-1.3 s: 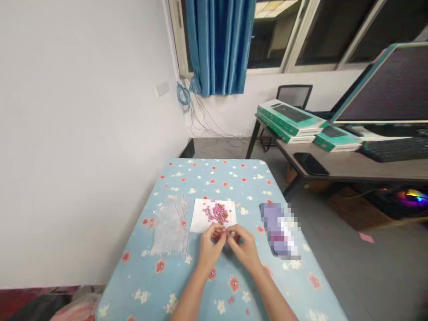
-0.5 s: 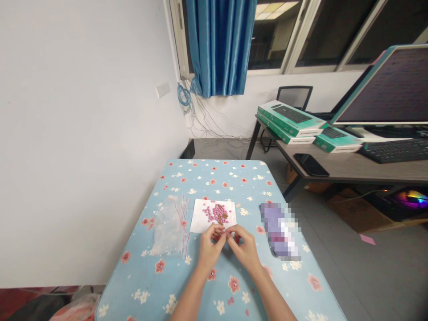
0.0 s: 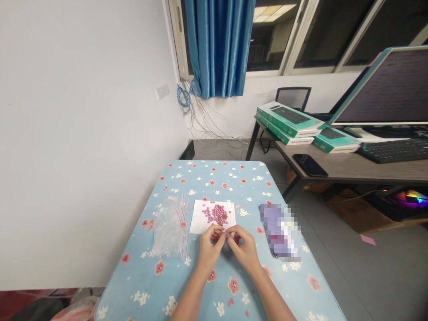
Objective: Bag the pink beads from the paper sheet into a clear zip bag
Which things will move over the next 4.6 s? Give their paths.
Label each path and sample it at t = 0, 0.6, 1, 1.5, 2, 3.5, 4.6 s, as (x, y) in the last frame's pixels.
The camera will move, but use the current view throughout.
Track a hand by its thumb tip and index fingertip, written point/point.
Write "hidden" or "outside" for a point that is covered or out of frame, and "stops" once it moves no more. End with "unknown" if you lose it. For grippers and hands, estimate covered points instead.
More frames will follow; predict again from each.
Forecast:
clear zip bag: hidden hidden hidden hidden hidden (172, 229) (202, 218)
left hand: (224, 233)/(225, 231) (224, 233)/(224, 231) (224, 233)/(224, 231) (224, 233)/(224, 230) (220, 235)/(220, 235) (172, 232)/(171, 222) (210, 225)/(206, 206)
right hand: (229, 234)/(226, 235) (229, 236)/(224, 236) (229, 236)/(224, 236) (229, 237)/(224, 237) (228, 234)/(224, 235) (185, 236)/(181, 229) (214, 213)/(211, 219)

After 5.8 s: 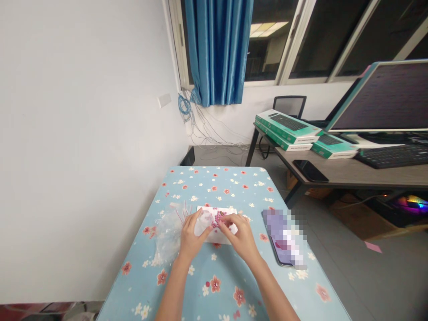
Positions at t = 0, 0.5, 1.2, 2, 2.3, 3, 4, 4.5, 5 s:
right hand: (221, 222)/(220, 224) (211, 216)/(207, 215) (236, 219)/(233, 218) (222, 219)/(222, 220) (213, 223)/(211, 221) (235, 216)/(232, 215) (229, 213)/(226, 214) (228, 209)/(227, 211) (208, 214)/(207, 215)

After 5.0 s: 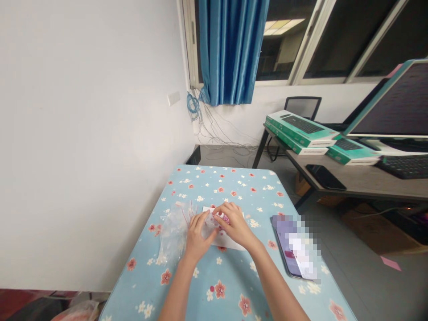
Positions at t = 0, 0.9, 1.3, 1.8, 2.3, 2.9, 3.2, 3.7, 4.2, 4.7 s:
right hand: (214, 216)/(213, 217) (232, 216)/(227, 214) (232, 216)/(230, 216) (230, 211)/(230, 213) (217, 216)/(214, 216) (232, 215)/(229, 213) (233, 217)/(230, 217) (232, 218)/(232, 219) (232, 210)/(232, 213) (217, 215)/(217, 219)

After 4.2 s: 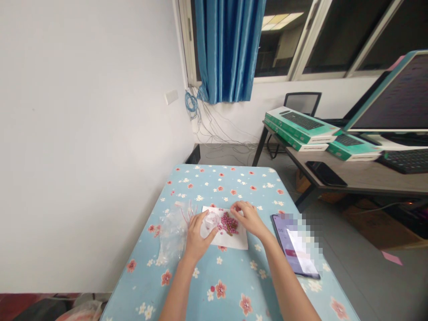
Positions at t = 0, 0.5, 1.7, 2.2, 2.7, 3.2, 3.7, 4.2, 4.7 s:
left hand: (214, 227)/(208, 212) (214, 227)/(210, 213) (213, 226)/(206, 212) (213, 226)/(207, 212) (213, 227)/(207, 212) (214, 226)/(207, 212) (213, 227)/(207, 213) (205, 219)/(206, 220) (204, 218)/(204, 220)
right hand: (232, 209)/(232, 212) (216, 214)/(217, 218) (230, 214)/(226, 211) (228, 214)/(226, 213) (226, 209)/(225, 209) (214, 216)/(214, 215) (215, 227)/(217, 225) (220, 219)/(219, 218) (218, 219)/(220, 225)

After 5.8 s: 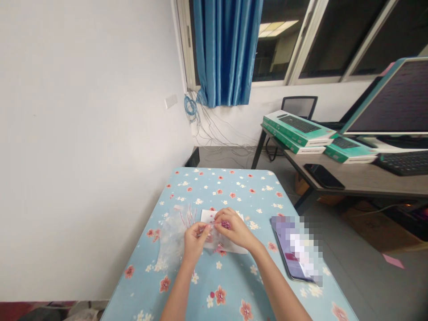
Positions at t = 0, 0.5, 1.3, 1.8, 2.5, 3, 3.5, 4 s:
clear zip bag: (215, 237) (216, 241) (210, 239) (216, 245) (215, 233) (207, 229) (212, 212) (229, 191)
left hand: (211, 226)/(209, 228) (212, 228)/(212, 233) (204, 222)/(206, 229) (214, 229)/(215, 235) (208, 223)/(215, 224) (197, 218)/(203, 217) (209, 213)/(203, 211) (227, 202)/(227, 194)
right hand: (215, 225)/(216, 229) (213, 227)/(215, 231) (213, 237)/(219, 240) (215, 226)/(217, 232) (222, 217)/(225, 225) (216, 228)/(221, 231) (221, 213)/(223, 216) (234, 195)/(235, 197)

